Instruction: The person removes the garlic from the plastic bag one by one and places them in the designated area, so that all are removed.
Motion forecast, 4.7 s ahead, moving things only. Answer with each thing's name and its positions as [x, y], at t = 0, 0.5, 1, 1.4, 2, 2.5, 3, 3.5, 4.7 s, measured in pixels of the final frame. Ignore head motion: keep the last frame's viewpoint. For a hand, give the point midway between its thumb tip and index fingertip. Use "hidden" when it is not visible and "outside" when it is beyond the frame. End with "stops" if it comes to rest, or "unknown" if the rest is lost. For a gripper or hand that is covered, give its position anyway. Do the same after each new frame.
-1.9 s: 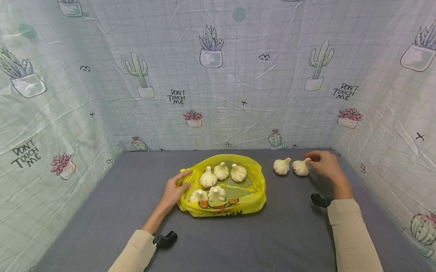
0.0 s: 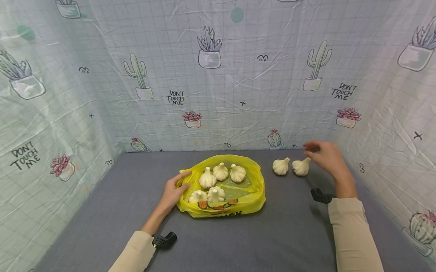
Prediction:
right hand: [303, 149] [296, 146] [287, 145] [278, 147] [254, 150] [235, 155] [228, 160] [227, 164] [230, 169]

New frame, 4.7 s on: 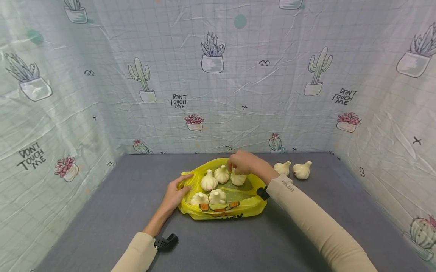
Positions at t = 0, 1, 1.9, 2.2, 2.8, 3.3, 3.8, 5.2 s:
white garlic bulb: [238, 178] [237, 177] [237, 171] [241, 169] [253, 168] [265, 169] [271, 169] [285, 165]
right hand: [231, 172] [232, 169] [237, 164] [242, 162] [256, 162] [269, 163] [276, 163] [291, 159]

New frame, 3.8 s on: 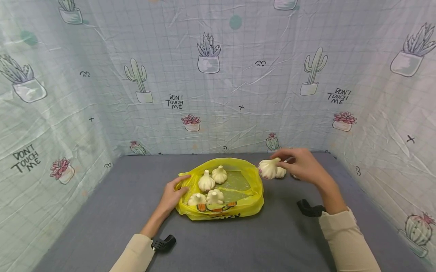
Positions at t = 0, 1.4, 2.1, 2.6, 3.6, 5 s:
white garlic bulb: [268, 168] [282, 165] [288, 163] [290, 163] [291, 162] [298, 162]
right hand: [273, 162] [288, 158] [293, 156] [296, 156] [298, 156] [304, 155]

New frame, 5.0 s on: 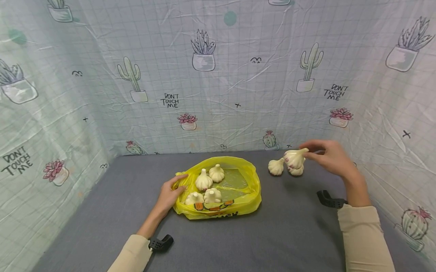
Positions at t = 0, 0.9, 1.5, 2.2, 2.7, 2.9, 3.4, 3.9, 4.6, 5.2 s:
white garlic bulb: [294, 159] [302, 157] [309, 156] [316, 155] [318, 157] [318, 157] [320, 159] [319, 162] [317, 164] [317, 165]
right hand: [301, 152] [309, 151] [317, 149] [323, 148] [325, 150] [325, 150] [326, 153] [325, 155] [324, 158] [322, 159]

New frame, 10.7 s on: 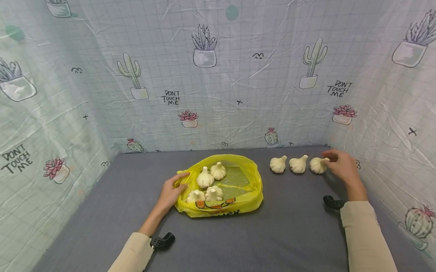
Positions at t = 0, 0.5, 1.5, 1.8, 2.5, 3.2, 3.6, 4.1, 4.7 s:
right hand: [321, 158] [321, 157] [313, 146] [307, 145] [293, 147] [280, 151] [272, 153] [261, 158] [238, 169]

